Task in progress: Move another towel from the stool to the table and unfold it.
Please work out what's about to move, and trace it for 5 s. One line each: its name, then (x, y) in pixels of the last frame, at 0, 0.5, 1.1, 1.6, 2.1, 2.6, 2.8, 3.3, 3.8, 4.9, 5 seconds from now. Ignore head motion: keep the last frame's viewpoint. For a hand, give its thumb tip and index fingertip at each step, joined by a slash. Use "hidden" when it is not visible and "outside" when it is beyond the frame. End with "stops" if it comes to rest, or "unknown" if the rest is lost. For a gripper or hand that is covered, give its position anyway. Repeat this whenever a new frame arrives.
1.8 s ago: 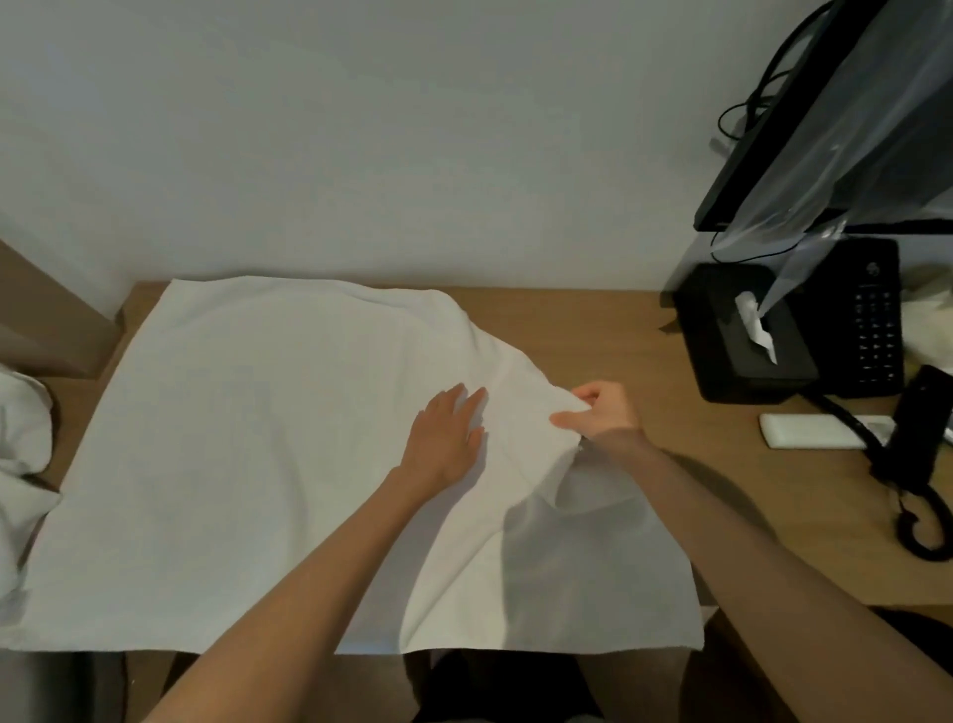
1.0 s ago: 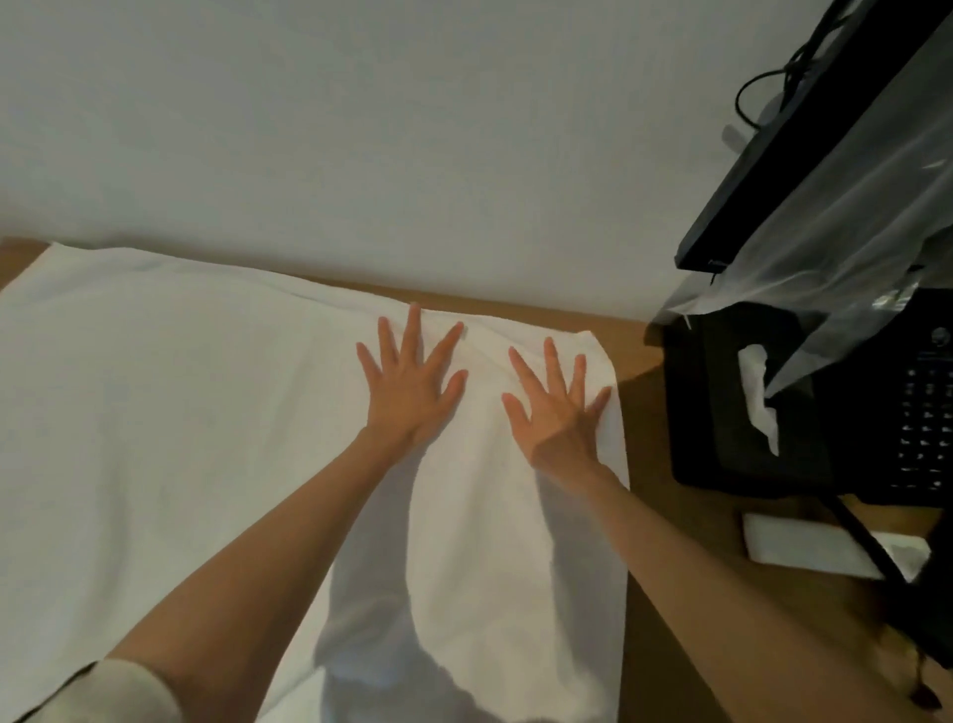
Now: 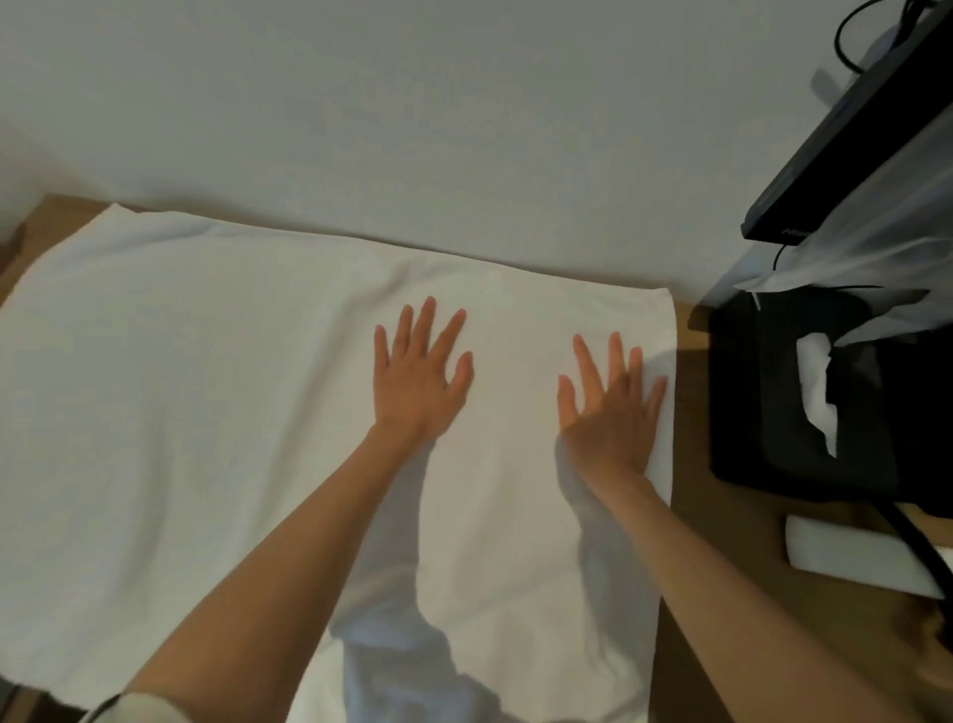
left hand: (463, 355)/(455, 310) (445, 425)/(442, 364) (405, 526)/(411, 466) (427, 612)/(423, 539) (355, 614)/(359, 544) (277, 487)/(264, 424) (292, 428)/(288, 377) (265, 430)/(263, 385) (265, 336)/(263, 291) (142, 258)/(119, 215) (139, 254)/(124, 215)
right hand: (568, 380)/(582, 338) (525, 431)/(556, 373) (520, 582)/(537, 517) (473, 641)/(509, 567) (529, 682)/(553, 610) (397, 542)/(403, 481) (375, 463)/(386, 411) (389, 451)/(395, 403) (355, 351)/(370, 302) (212, 282)/(230, 245) (208, 287)/(230, 250)

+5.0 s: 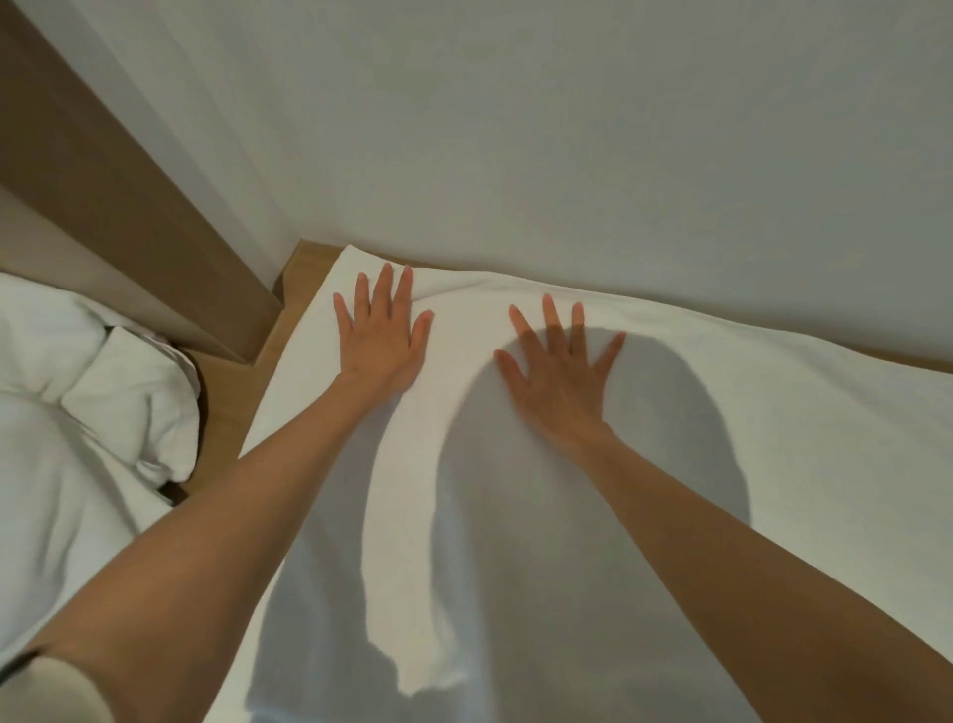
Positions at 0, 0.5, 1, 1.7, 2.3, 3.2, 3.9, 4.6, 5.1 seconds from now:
white towel: (603, 514) (603, 514) (603, 514) (603, 514) (603, 514) (678, 572) (651, 500) (631, 473) (647, 513)
left hand: (422, 311)/(401, 268) (421, 305)/(389, 263) (407, 348)/(384, 283) (347, 614)/(317, 548) outside/(187, 693) outside outside outside outside
right hand: (503, 350)/(515, 308) (500, 349)/(518, 306) (500, 369)/(507, 325) (463, 640)/(478, 571) (448, 664)/(450, 584) (531, 665)/(516, 606) outside outside outside

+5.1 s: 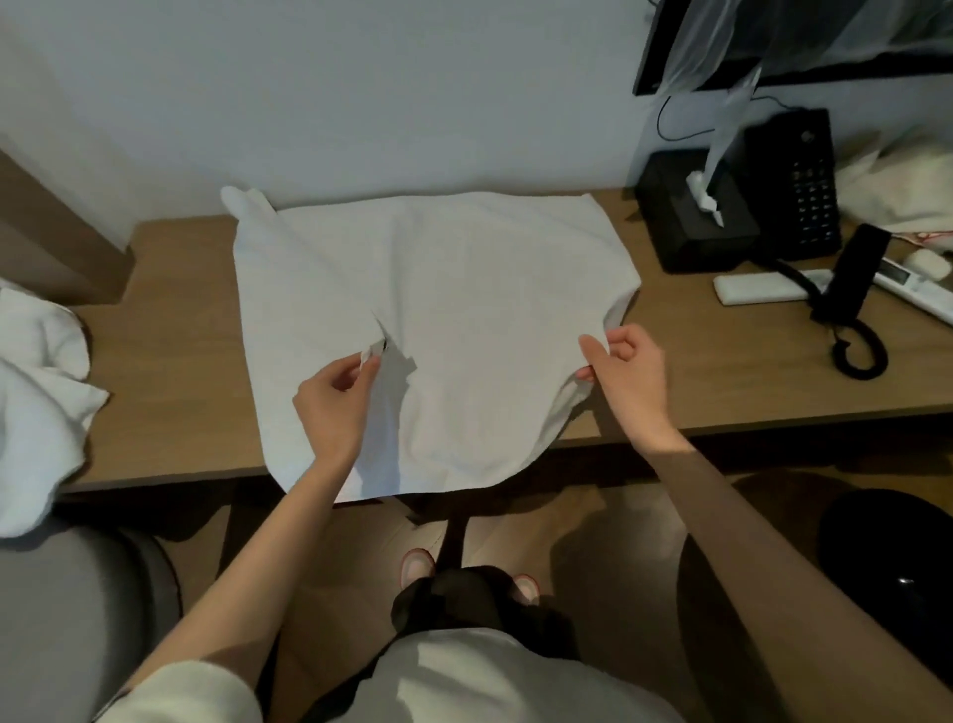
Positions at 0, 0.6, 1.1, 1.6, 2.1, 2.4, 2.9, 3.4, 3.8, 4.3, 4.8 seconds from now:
white towel: (429, 331) (358, 319) (346, 314) (349, 309) (356, 267) (372, 233) (143, 124) (47, 447) (312, 492) (369, 393) (390, 369)
left hand: (372, 354)/(367, 355) (269, 254)/(264, 257) (238, 230)/(237, 224) (242, 224)/(243, 225) (251, 365)/(237, 343) (154, 398)/(165, 390) unknown
right hand: (586, 337)/(596, 338) (292, 259)/(285, 246) (238, 240)/(267, 234) (250, 234)/(262, 215) (313, 89)/(306, 62) outside outside unknown

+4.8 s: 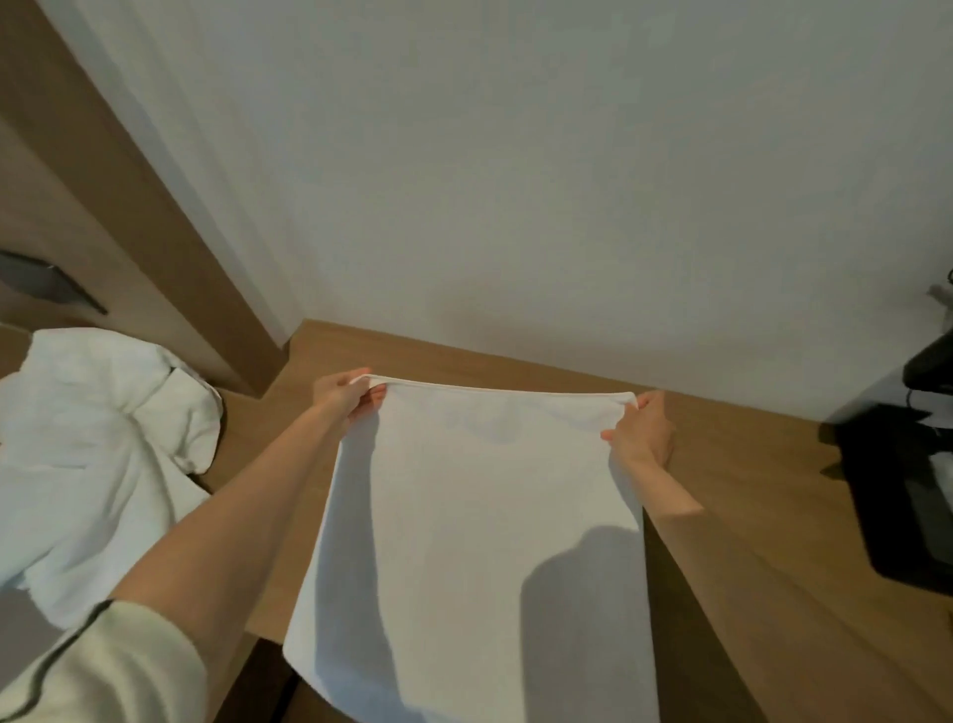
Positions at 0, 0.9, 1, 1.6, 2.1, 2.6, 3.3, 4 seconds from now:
white towel: (488, 552) (491, 532) (491, 532) (491, 532) (491, 532) (491, 532) (491, 532) (493, 518)
left hand: (369, 384)/(368, 378) (477, 408)/(476, 376) (477, 410)/(478, 378) (442, 394)/(431, 360) (436, 465)/(420, 428) (426, 484)/(407, 443) (376, 569)/(361, 520) (341, 694)/(303, 654)
right hand: (635, 404)/(631, 408) (515, 419)/(508, 378) (507, 414)/(502, 378) (549, 401)/(554, 369) (517, 471)/(521, 435) (551, 495)/(567, 455) (586, 602)/(603, 556) outside

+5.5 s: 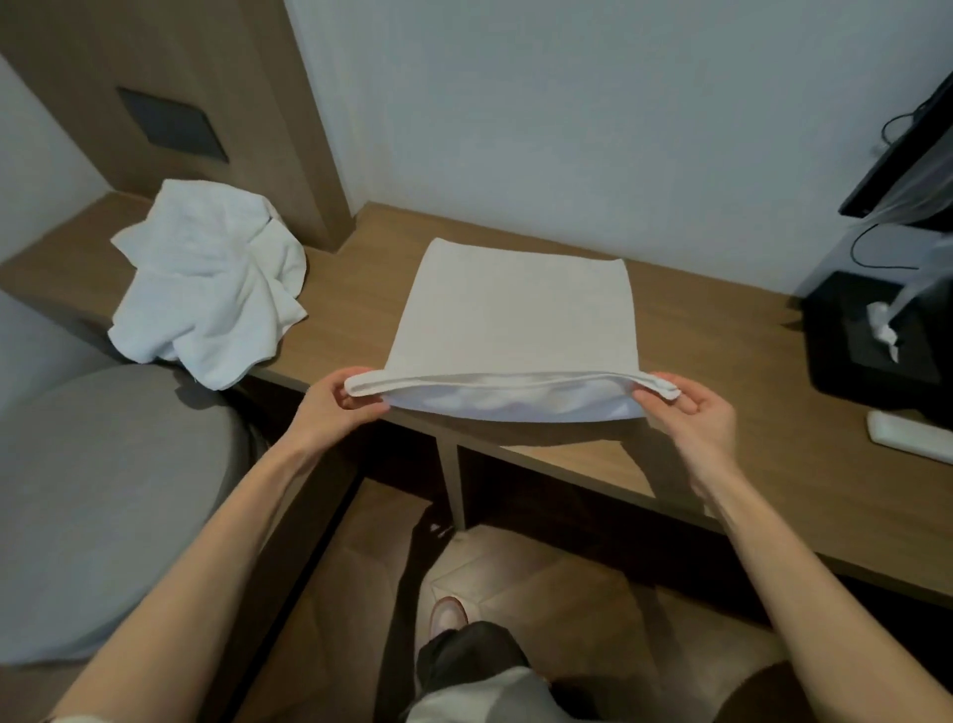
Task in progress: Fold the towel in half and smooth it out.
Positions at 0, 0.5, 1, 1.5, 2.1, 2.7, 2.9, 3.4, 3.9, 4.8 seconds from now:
white towel: (515, 340) (510, 319) (515, 298) (523, 304) (522, 309) (523, 290) stops
left hand: (386, 406)/(379, 376) (373, 275)/(372, 301) (407, 210)/(408, 234) (434, 217)/(432, 231) (438, 222)/(435, 239) (482, 238)/(492, 229) (524, 274)/(524, 247) (477, 253)/(461, 233) (514, 277)/(504, 251) (420, 297)/(405, 297)
right hand: (634, 397)/(651, 378) (647, 313)/(650, 316) (654, 253)/(655, 256) (627, 239)/(627, 248) (619, 248)/(625, 258) (583, 259)/(588, 245) (518, 274)/(526, 251) (566, 265)/(580, 245) (514, 286)/(532, 261) (619, 317)/(642, 311)

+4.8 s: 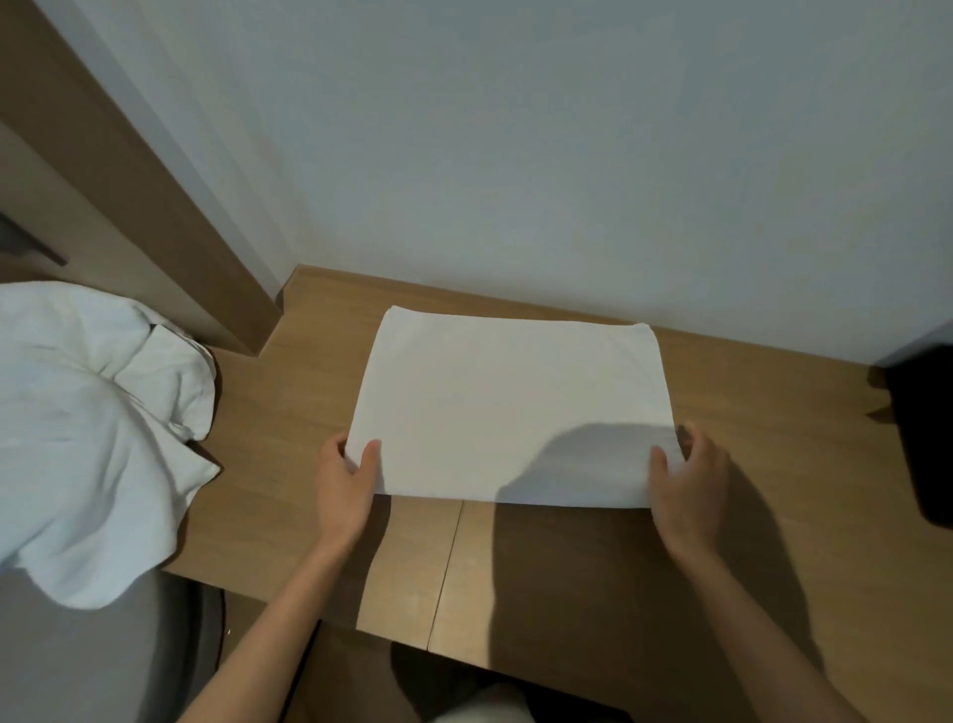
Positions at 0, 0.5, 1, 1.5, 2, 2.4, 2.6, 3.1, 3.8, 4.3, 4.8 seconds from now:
white towel: (515, 408) (521, 423) (518, 431) (518, 431) (518, 431) (515, 444) (508, 479) (491, 536) (497, 538) (512, 458) (518, 408)
left hand: (375, 441)/(356, 434) (360, 443)/(359, 456) (466, 444)/(455, 398) (456, 463)/(443, 416) (411, 519)/(409, 455) (349, 532)/(399, 472) (346, 574)/(382, 511) (291, 618)/(309, 589) (359, 477)/(348, 463) (384, 392)/(379, 380) (399, 319)/(397, 330)
right hand: (658, 446)/(687, 429) (675, 470)/(679, 484) (572, 455)/(581, 417) (549, 473)/(571, 419) (558, 524)/(549, 473) (650, 544)/(609, 480) (635, 578)/(607, 526) (651, 638)/(651, 618) (630, 521)/(674, 488) (621, 425)/(652, 390) (636, 366)/(647, 342)

